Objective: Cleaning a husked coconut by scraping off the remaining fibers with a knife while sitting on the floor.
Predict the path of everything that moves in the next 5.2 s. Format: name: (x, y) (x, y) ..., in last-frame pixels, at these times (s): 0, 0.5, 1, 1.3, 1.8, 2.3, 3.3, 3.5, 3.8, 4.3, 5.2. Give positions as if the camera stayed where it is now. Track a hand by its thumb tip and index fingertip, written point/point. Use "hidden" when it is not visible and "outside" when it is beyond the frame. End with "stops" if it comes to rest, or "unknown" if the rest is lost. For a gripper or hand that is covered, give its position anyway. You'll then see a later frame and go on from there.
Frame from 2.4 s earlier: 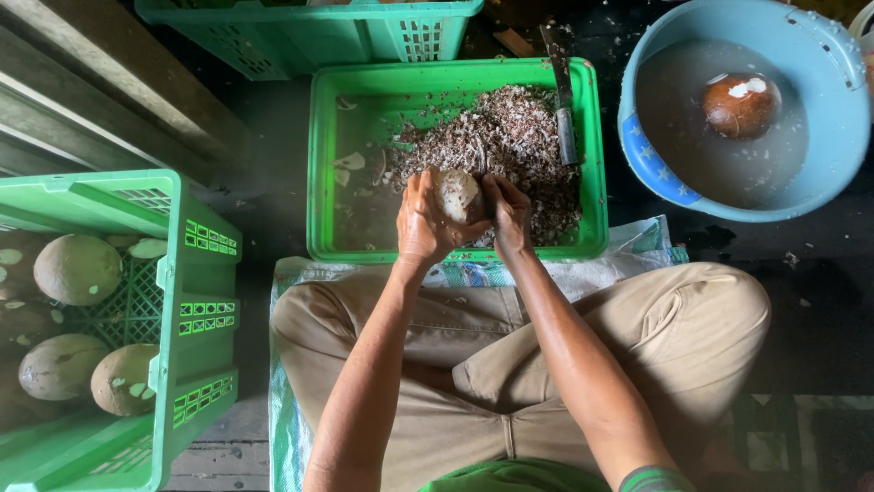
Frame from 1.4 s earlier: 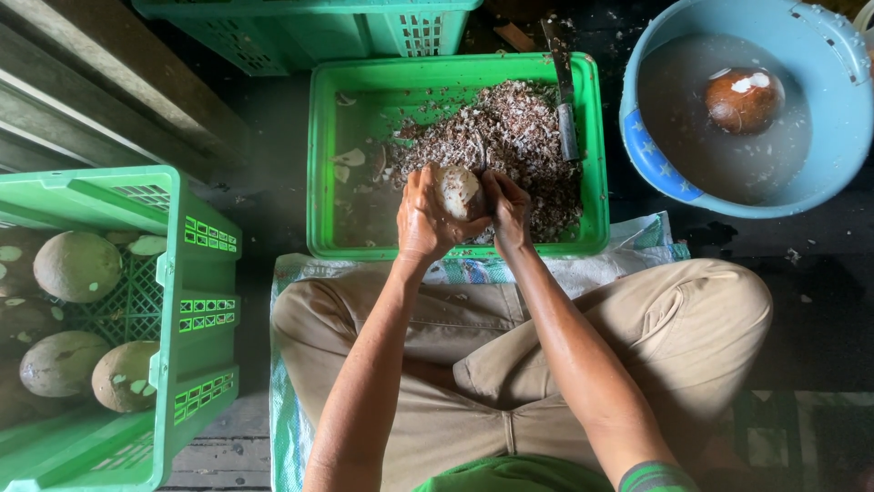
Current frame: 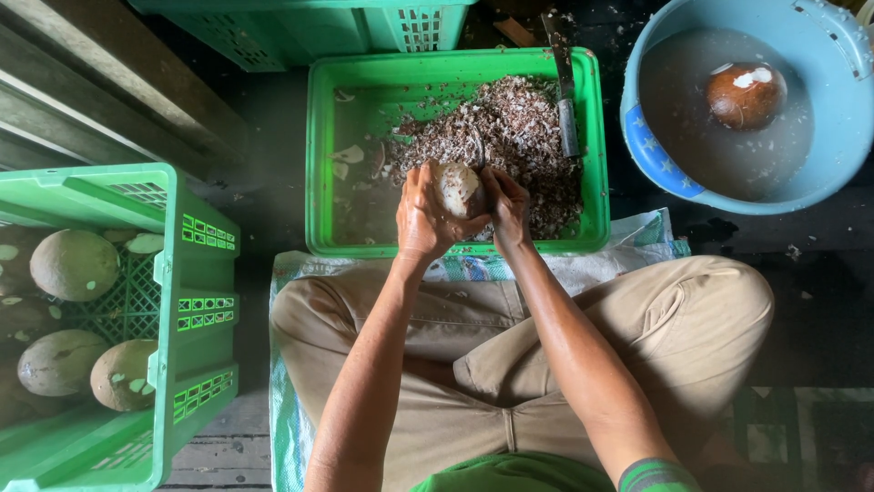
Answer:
small curved scraping knife: (481, 154) (481, 154) (481, 154) (486, 155) (472, 153) (469, 150) (488, 143) (507, 165) (540, 198) stops
left hand: (487, 223)/(435, 163) (487, 223)/(435, 162) (487, 222)/(435, 160) (488, 232)/(446, 151) (482, 227)/(448, 158) (483, 229)/(449, 159) (495, 229)/(439, 148) (441, 207)/(395, 151) (410, 207)/(388, 175) (421, 210)/(405, 187) (420, 222)/(405, 193)
right hand: (478, 177)/(471, 177) (479, 176)/(472, 177) (479, 176)/(471, 176) (482, 171)/(472, 172) (476, 168)/(477, 171) (471, 165)/(477, 166) (492, 151)/(490, 152) (530, 167)/(535, 175) (555, 197)/(561, 199) (557, 194)/(562, 192) (556, 194)/(560, 191)

